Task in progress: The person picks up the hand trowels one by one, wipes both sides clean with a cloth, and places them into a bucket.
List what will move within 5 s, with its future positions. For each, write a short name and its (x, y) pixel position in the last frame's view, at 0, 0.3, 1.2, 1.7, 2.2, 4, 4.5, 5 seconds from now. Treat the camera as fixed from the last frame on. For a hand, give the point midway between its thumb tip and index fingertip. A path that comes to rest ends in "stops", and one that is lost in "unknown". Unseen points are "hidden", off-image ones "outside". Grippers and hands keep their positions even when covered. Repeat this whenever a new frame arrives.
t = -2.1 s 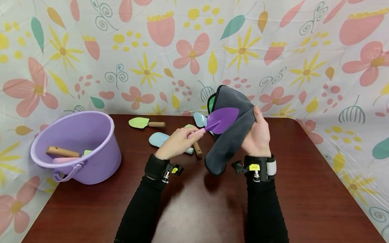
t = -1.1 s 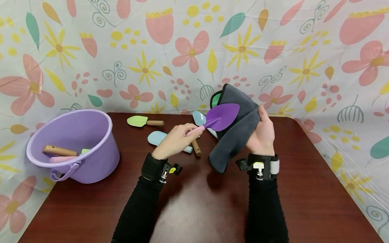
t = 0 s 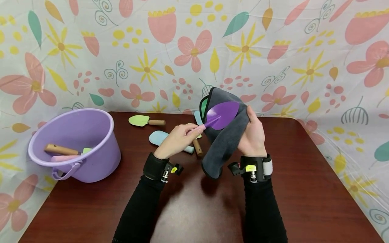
purple trowel with pink handle: (211, 122) (208, 121) (163, 127) (104, 117) (67, 139) (84, 151) stops
dark gray and green cloth: (227, 132) (230, 131) (249, 130) (260, 138) (263, 155) (258, 167) stops
left hand: (208, 132) (205, 133) (164, 133) (105, 126) (64, 145) (103, 132) (172, 168) (174, 156)
right hand: (248, 104) (252, 103) (267, 105) (274, 114) (269, 127) (259, 148) unknown

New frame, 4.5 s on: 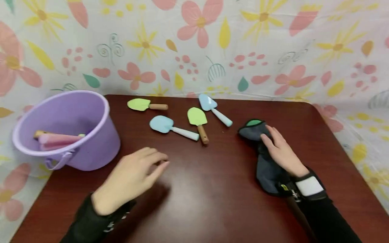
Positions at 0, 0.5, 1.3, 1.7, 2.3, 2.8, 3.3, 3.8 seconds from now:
dark gray and green cloth: (267, 158) (267, 158) (267, 158) (268, 158) (268, 155) (265, 150) (265, 132) (248, 122)
light blue rounded trowel: (173, 128) (173, 128) (173, 129) (171, 128) (167, 129) (166, 125) (176, 121) (190, 114)
left hand: (175, 160) (177, 146) (183, 131) (178, 132) (172, 134) (172, 130) (180, 126) (193, 120)

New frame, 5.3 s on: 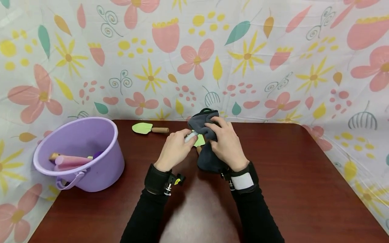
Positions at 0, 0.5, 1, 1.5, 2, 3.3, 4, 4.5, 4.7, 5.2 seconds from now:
dark gray and green cloth: (208, 139) (214, 137) (221, 139) (217, 139) (212, 147) (224, 142) (221, 139) (210, 138) (211, 135) (228, 133)
light blue rounded trowel: (194, 134) (200, 132) (197, 134) (193, 131) (191, 135) (200, 132) (196, 127) (193, 129) (197, 130) (203, 130)
right hand: (214, 131) (224, 128) (231, 124) (224, 128) (212, 137) (234, 124) (228, 125) (214, 130) (219, 126) (244, 115)

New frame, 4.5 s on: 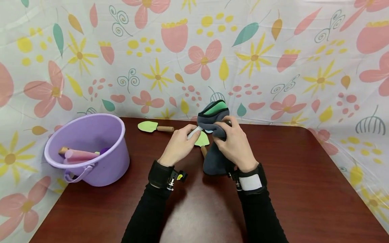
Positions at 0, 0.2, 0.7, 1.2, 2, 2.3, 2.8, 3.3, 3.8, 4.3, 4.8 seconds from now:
dark gray and green cloth: (216, 137) (217, 134) (234, 133) (232, 133) (225, 131) (232, 126) (248, 121) (239, 126) (220, 133) (223, 130) (239, 125)
light blue rounded trowel: (199, 128) (203, 129) (209, 130) (213, 128) (215, 135) (214, 136) (214, 138) (217, 135) (219, 134) (218, 138) (216, 138)
left hand: (206, 131) (209, 133) (212, 136) (214, 137) (215, 143) (211, 146) (209, 148) (212, 147) (215, 145) (214, 148) (209, 147)
right hand: (220, 129) (225, 126) (250, 116) (251, 111) (252, 110) (260, 109) (277, 107) (265, 111) (252, 120) (251, 112) (263, 111)

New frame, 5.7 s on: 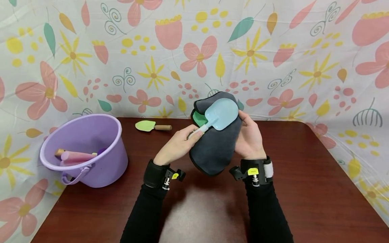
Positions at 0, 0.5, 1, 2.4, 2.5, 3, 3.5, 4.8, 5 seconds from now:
dark gray and green cloth: (217, 135) (227, 132) (247, 126) (279, 150) (282, 152) (280, 159) (277, 163) stops
light blue rounded trowel: (208, 125) (212, 128) (210, 135) (98, 114) (86, 116) (79, 140) (81, 145) (82, 149) (82, 149)
left hand: (207, 136) (209, 139) (203, 144) (100, 118) (86, 119) (76, 144) (82, 145) (136, 123) (159, 123)
right hand: (241, 110) (253, 108) (274, 110) unknown

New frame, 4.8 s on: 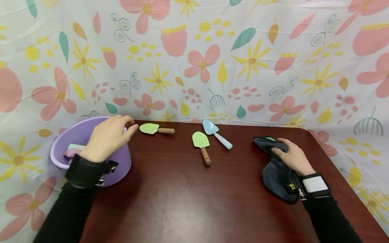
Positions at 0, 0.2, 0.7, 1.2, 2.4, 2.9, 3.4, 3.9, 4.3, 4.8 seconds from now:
dark gray and green cloth: (278, 169) (279, 169) (279, 169) (279, 169) hidden (271, 164) (250, 149) (228, 142) (211, 140) (205, 143)
green trowel with wooden handle: (202, 148) (202, 148) (202, 148) (203, 148) (200, 148) (198, 143) (197, 137) (194, 134) stops
left hand: (141, 126) (163, 127) (193, 139) (209, 147) (208, 152) (206, 150) (202, 141) (197, 138) (198, 136) (202, 132)

